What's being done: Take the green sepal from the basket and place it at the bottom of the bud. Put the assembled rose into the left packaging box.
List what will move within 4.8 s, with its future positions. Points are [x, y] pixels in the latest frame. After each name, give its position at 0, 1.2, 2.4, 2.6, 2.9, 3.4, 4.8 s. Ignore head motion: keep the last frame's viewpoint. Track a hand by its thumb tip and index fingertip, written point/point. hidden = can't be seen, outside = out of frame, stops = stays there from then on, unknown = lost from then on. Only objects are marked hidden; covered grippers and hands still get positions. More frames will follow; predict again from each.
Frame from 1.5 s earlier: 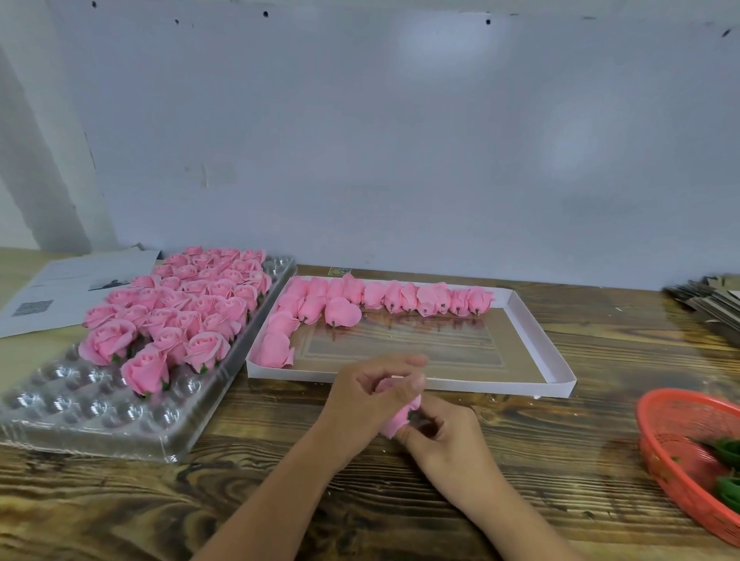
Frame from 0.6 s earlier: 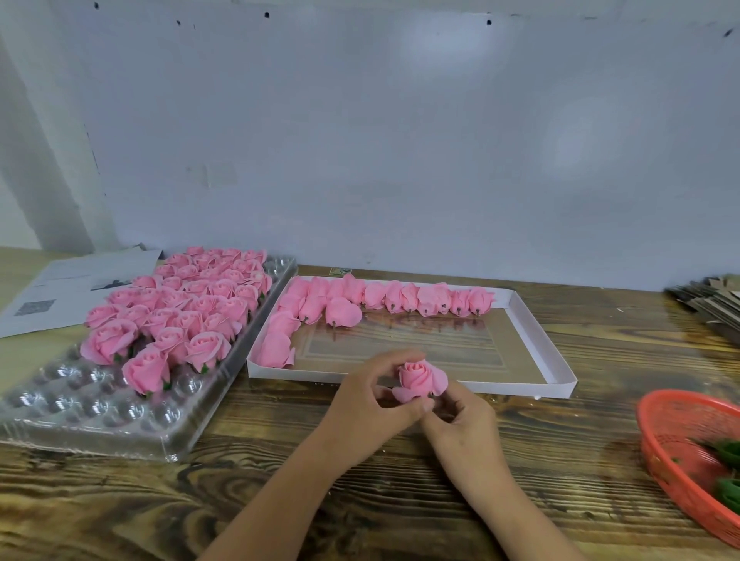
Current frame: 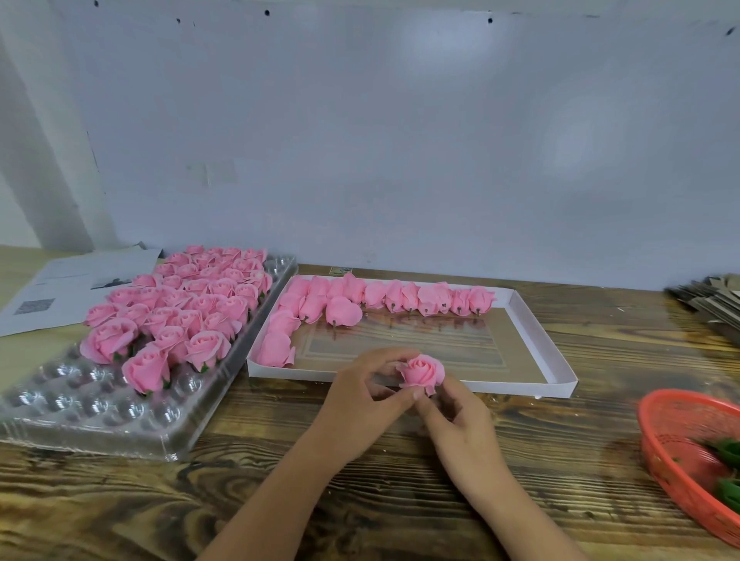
pink rose with green sepal: [421, 375] [410, 378] [131, 333] [135, 337] [138, 338] [135, 339] [141, 341]
left hand: [418, 389]/[421, 348] [414, 400]/[412, 355] [143, 356]/[137, 319] [145, 359]/[140, 325] [146, 359]/[144, 327] [146, 355]/[140, 323] [100, 347]/[112, 310]
right hand: [410, 393]/[405, 376] [403, 412]/[404, 377] [417, 413]/[412, 366] stops

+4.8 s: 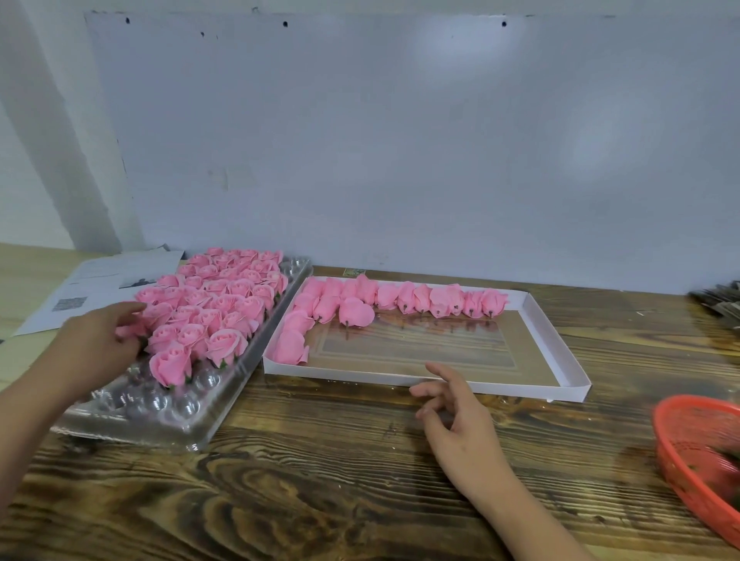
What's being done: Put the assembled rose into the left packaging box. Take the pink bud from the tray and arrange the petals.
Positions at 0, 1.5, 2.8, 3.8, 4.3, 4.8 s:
pink rose bud: [355, 312] [359, 311] [421, 371] [405, 404] [381, 374] [387, 378]
left hand: [128, 342]/[139, 308] [354, 322]/[359, 306] [427, 392]/[410, 341] [454, 438]/[453, 404] [415, 363]/[429, 375] [428, 361]/[440, 370]
right hand: [426, 412]/[421, 368] [422, 412]/[414, 365] [428, 383]/[420, 364] [407, 421]/[384, 399] [388, 421]/[395, 388] [389, 410]/[399, 379]

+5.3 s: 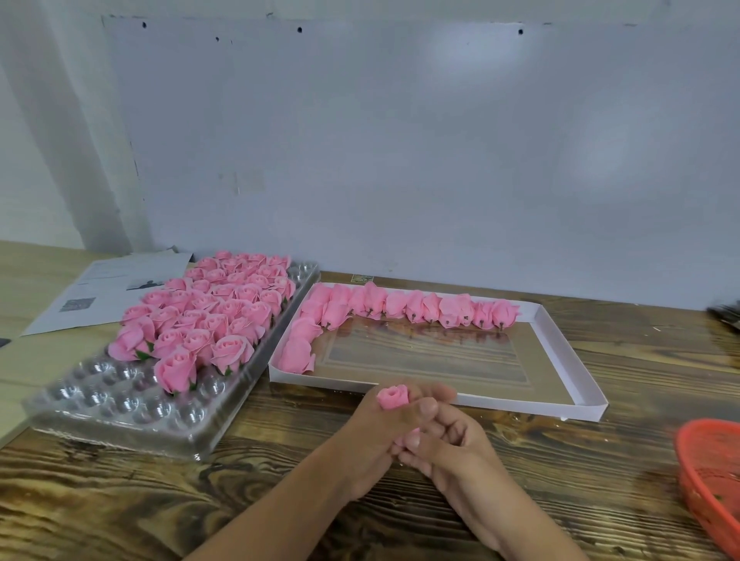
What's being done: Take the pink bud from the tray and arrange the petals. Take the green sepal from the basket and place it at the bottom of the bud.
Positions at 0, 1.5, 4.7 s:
pink rose bud: [394, 400] [410, 405] [421, 408]
left hand: [446, 390]/[455, 395] [452, 402]/[448, 402] [422, 413]/[427, 387]
right hand: [395, 447]/[388, 409] [419, 417]/[394, 404] [602, 410]/[576, 379]

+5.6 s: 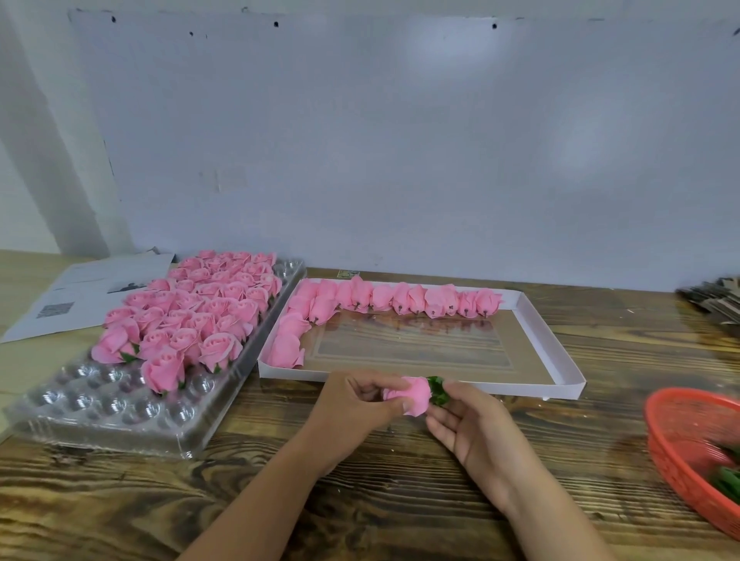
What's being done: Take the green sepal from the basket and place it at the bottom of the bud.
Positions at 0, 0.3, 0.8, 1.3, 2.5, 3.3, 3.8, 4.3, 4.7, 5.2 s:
green sepal: [437, 391] [431, 390] [429, 388] [429, 381] [424, 383] [426, 390] [426, 395] [422, 392] [429, 400] [431, 411]
left hand: [410, 399]/[415, 376] [407, 396]/[411, 375] [412, 393]/[412, 373] [408, 391]/[411, 373] [407, 387]/[408, 371] [409, 388]/[415, 374] [410, 399]/[405, 360] [406, 400]/[403, 373] [418, 404]/[410, 376] [424, 400]/[426, 377]
right hand: [439, 382]/[425, 380] [437, 387]/[423, 377] [435, 388]/[425, 375] [427, 391]/[427, 367] [434, 387]/[421, 367] [435, 390]/[428, 382] [435, 395]/[427, 389] [430, 406]/[424, 388] [410, 419]/[408, 381] [402, 407]/[395, 378]

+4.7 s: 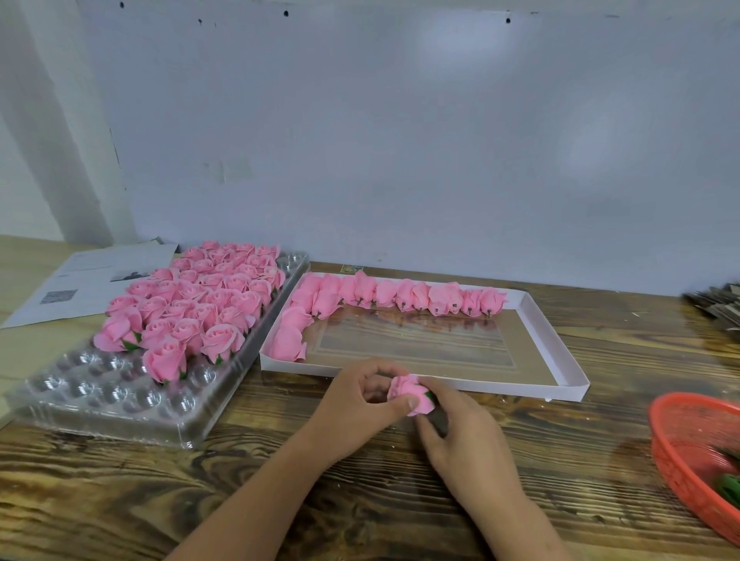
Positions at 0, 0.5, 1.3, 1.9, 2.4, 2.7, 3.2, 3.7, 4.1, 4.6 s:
pink rose bud: [409, 394] [417, 387] [429, 399] [403, 421] [389, 395] [390, 401] [397, 412] [398, 400] [405, 407] [396, 400]
green sepal: [431, 398] [433, 408] [437, 427] hidden hidden hidden hidden hidden hidden hidden
left hand: [420, 401]/[413, 372] [427, 397]/[429, 374] [423, 398]/[432, 388] [451, 437]/[460, 410] [430, 377]/[445, 382] [433, 390]/[445, 397] [414, 373]/[425, 375] [438, 417]/[437, 377] [414, 368]/[424, 372] [428, 393]/[436, 389]
right hand: [411, 416]/[410, 378] [404, 403]/[398, 375] [407, 407]/[405, 405] [380, 474]/[367, 451] [382, 427]/[380, 392] [381, 430]/[369, 425] [380, 425]/[373, 419] [397, 424]/[376, 409] [385, 418]/[381, 421] [387, 418]/[378, 405]

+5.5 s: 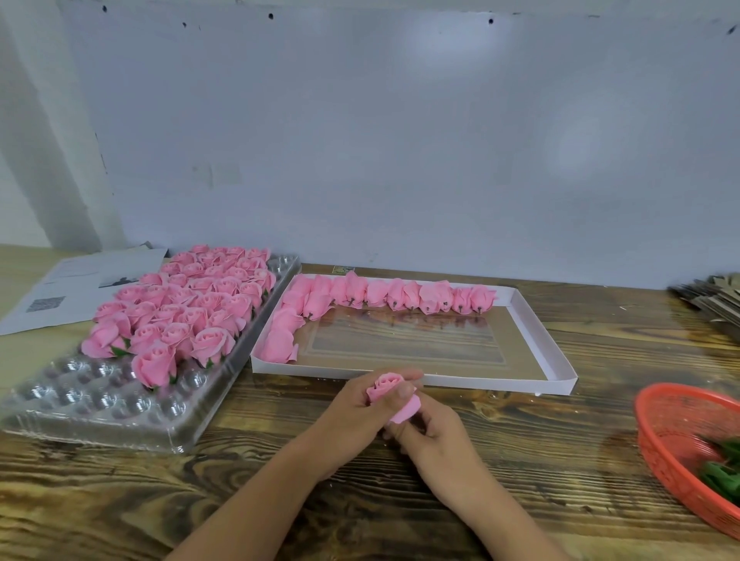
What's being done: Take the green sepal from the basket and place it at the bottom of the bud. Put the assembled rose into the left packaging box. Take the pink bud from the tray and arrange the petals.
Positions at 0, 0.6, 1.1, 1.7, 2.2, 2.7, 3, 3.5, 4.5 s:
pink rose bud: [393, 394] [405, 378] [403, 382] [208, 349] [188, 366] [191, 366] [194, 366] [197, 366] [180, 366]
left hand: [410, 379]/[426, 368] [417, 396]/[422, 372] [413, 402]/[416, 373] [233, 369]/[218, 345] [201, 387]/[184, 357] [198, 380]/[173, 352] [201, 382]/[183, 388] [197, 390]/[174, 399] [299, 334]/[281, 330]
right hand: [384, 412]/[373, 405] [398, 402]/[393, 387] [395, 414]/[384, 400] [397, 417]/[393, 376] [399, 417]/[391, 381] [398, 418]/[388, 383] stops

